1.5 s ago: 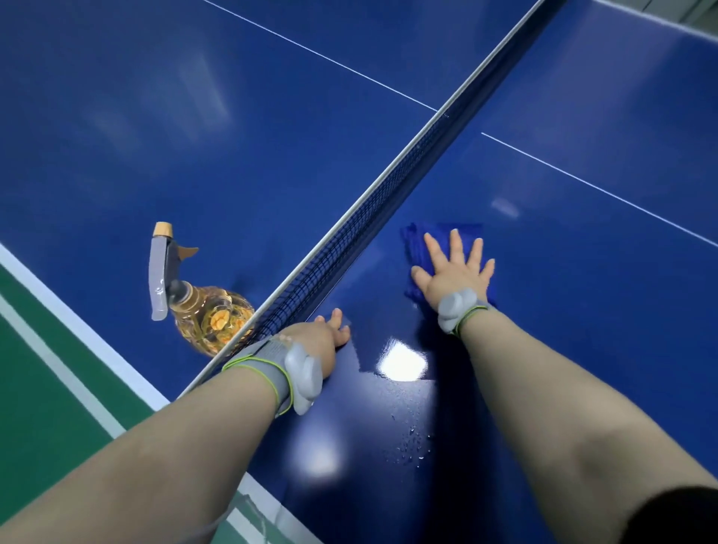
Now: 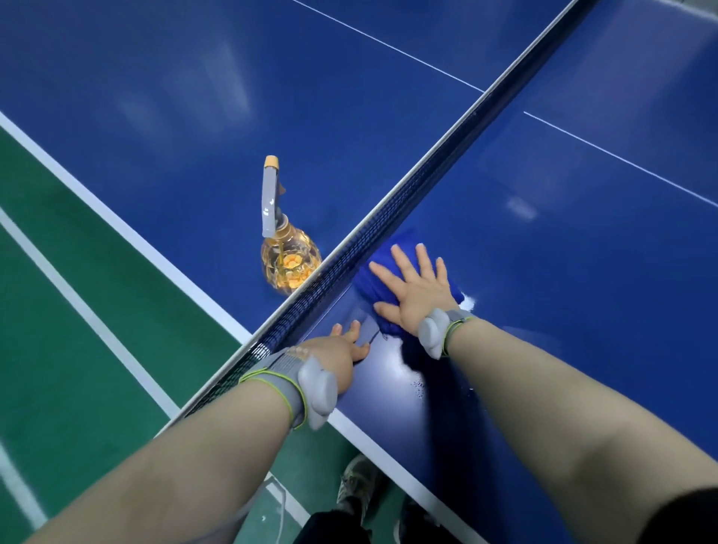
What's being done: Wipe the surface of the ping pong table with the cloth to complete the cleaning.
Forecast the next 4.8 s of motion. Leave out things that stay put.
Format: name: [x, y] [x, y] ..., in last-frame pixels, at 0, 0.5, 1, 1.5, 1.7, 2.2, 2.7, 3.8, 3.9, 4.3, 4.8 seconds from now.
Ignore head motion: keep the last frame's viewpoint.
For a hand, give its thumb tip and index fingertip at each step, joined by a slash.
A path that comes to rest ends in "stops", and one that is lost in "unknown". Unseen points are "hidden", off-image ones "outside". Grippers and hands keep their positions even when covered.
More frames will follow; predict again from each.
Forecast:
folded blue cloth: [404, 283] [364, 329] [354, 345] [399, 353] [361, 388] [557, 346] [490, 385] [440, 422] [505, 457] [576, 524] [456, 468]
left hand: [339, 364]/[359, 334] [303, 368]/[315, 376] [289, 380]/[301, 378] [296, 428]/[307, 386] [312, 425]/[313, 407] [365, 419]/[366, 383] [374, 418]/[379, 389] [336, 434]/[352, 409] [349, 437]/[363, 416] [349, 446]/[350, 432] [365, 476]/[385, 445]
right hand: [374, 304]/[372, 261] [339, 358]/[326, 312] [323, 373]/[311, 326] [364, 380]/[359, 330] [335, 438]/[313, 388] [513, 345]/[539, 312] [452, 417]/[454, 362] [390, 429]/[416, 382] [450, 444]/[487, 408] [523, 471]/[582, 472] [400, 472]/[434, 424]

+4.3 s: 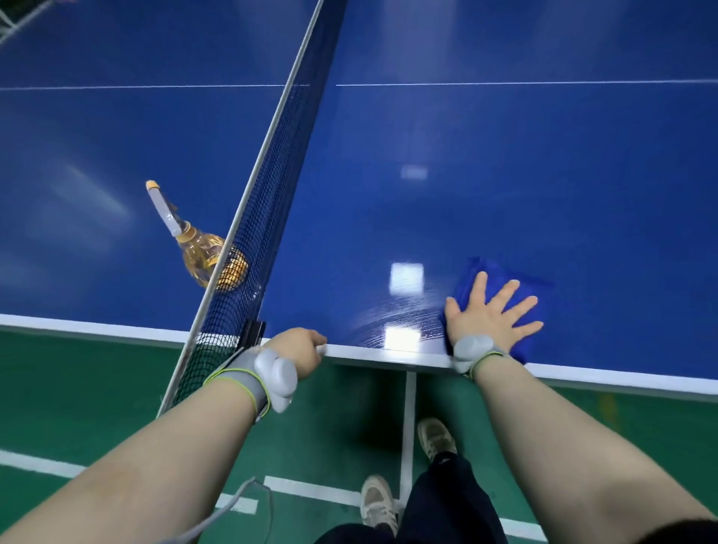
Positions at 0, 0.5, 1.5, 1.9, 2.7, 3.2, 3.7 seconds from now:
folded blue cloth: [496, 306] [408, 322] [549, 320] [677, 293] [487, 279] [376, 332] [337, 311]
left hand: [323, 345]/[324, 343] [339, 350]/[348, 330] [505, 359]/[494, 342] [505, 354]/[493, 332] [432, 371]/[421, 350] [368, 380]/[360, 357] [266, 345]/[268, 316]
right hand: [450, 298]/[485, 276] [374, 348]/[380, 305] [522, 350]/[514, 304] [633, 293]/[656, 262] [468, 308]/[449, 269] [397, 347]/[355, 332] [350, 291]/[353, 294]

